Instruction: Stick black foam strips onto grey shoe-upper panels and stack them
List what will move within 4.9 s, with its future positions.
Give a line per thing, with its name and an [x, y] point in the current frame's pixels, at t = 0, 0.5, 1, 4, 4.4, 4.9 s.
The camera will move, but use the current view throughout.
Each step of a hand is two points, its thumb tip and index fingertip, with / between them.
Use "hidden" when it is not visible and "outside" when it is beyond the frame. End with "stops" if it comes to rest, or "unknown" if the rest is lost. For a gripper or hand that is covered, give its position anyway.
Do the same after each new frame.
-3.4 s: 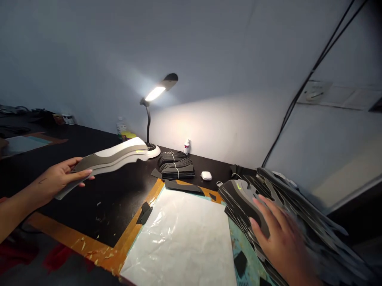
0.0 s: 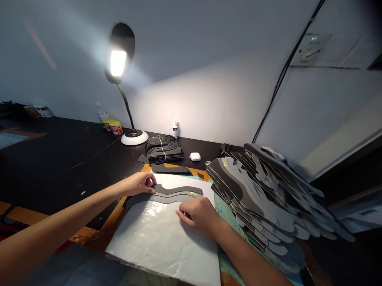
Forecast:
grey shoe-upper panel: [167, 195] [167, 183] [186, 205] [185, 190] [180, 193] [181, 191]
left hand: [157, 192]/[155, 185] [157, 188]/[154, 181] [167, 224]/[174, 211] [165, 188]/[168, 181] stops
right hand: [179, 211]/[188, 218] [182, 200]/[188, 208] [191, 183]/[186, 178] [158, 230]/[153, 230] [169, 172]/[167, 169] [169, 167]/[168, 162]

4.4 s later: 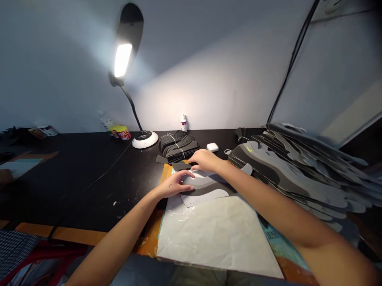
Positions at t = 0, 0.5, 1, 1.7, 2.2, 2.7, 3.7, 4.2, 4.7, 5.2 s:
grey shoe-upper panel: [210, 187] [211, 185] [209, 182] [205, 181] [205, 178] [206, 181] stops
black foam strip: [188, 165] [192, 161] [197, 174] [194, 181] [197, 183] [197, 187] [194, 193] stops
left hand: [195, 188]/[194, 179] [195, 186]/[194, 177] [188, 173]/[186, 172] [183, 167]/[187, 177] [183, 175]/[181, 177] [183, 180]/[180, 182] [183, 187]/[180, 188] stops
right hand: [192, 167]/[189, 165] [191, 162]/[188, 158] [202, 176]/[195, 174] [199, 183]/[190, 178] [208, 170]/[205, 173] [211, 177]/[208, 180] [194, 190]/[199, 191] stops

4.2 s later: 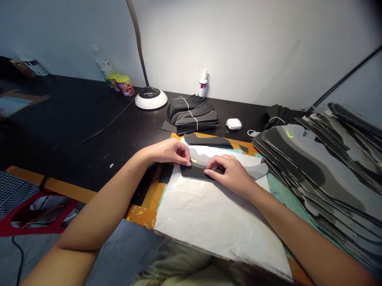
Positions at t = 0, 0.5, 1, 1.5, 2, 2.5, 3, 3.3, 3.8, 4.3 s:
black foam strip: [204, 173] [203, 174] [203, 174] [203, 174] [206, 181] stops
left hand: [193, 167]/[187, 165] [191, 167]/[187, 166] [192, 167]/[187, 165] [188, 151]/[186, 150] [189, 168]/[190, 163] [182, 170]/[185, 170] [183, 173]/[184, 172] stops
right hand: [205, 171]/[210, 173] [205, 172]/[209, 173] [205, 172]/[209, 173] [205, 171]/[209, 173] [209, 177]/[214, 179] stops

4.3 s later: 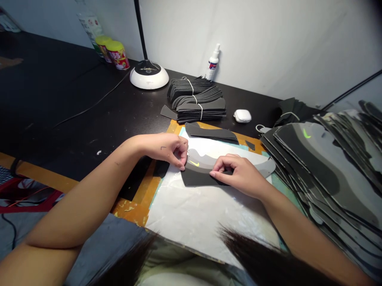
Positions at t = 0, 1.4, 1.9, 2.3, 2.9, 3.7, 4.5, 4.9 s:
left hand: [182, 169]/[182, 168] [183, 166]/[182, 166] [183, 167]/[182, 166] [185, 166]/[182, 166] [186, 162]/[185, 163] [187, 166]/[185, 162] [184, 172]/[185, 163] [189, 184]/[189, 180]

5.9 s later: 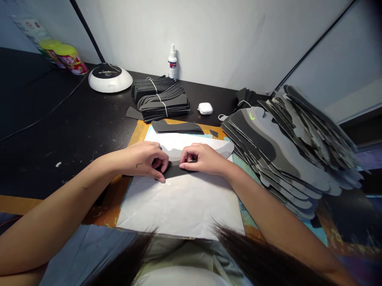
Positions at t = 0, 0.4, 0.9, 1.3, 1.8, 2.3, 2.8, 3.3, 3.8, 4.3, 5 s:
left hand: [166, 182]/[162, 174] [165, 182]/[161, 174] [166, 183]/[162, 175] [171, 177]/[179, 171] [172, 177]/[184, 170] [173, 176]/[184, 169] [171, 176]/[183, 168] [171, 175]/[183, 168] [171, 175]/[183, 169] [171, 175]/[182, 169] [172, 176]/[182, 165]
right hand: [181, 167]/[184, 165] [183, 166]/[186, 165] [183, 166]/[186, 164] [184, 165]/[186, 166] [192, 162]/[195, 163] [191, 163]/[196, 162] [192, 164]/[197, 163] [194, 165]/[196, 163] [201, 168]/[193, 161] [208, 170]/[194, 163] [196, 173]/[185, 152]

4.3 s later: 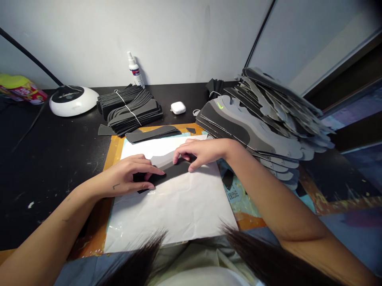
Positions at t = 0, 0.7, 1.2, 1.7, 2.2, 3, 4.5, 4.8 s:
grey shoe-upper panel: [168, 161] [169, 161] [168, 160] [150, 157] [145, 143] [140, 138] [153, 146] [152, 139]
black foam strip: [167, 174] [166, 175] [160, 176] [143, 159] hidden hidden hidden hidden
left hand: [153, 185]/[164, 175] [154, 185]/[163, 171] [143, 155]/[141, 157] [119, 155]/[122, 120] [108, 132]/[106, 130] [104, 128]/[106, 130] [112, 147]/[113, 141] [125, 151]/[129, 145]
right hand: [190, 169]/[176, 165] [179, 175]/[164, 157] [176, 176]/[159, 151] [154, 159]/[150, 148] [174, 131]/[166, 135] [168, 133]/[164, 125] [159, 148]/[155, 147] [150, 151]/[135, 144]

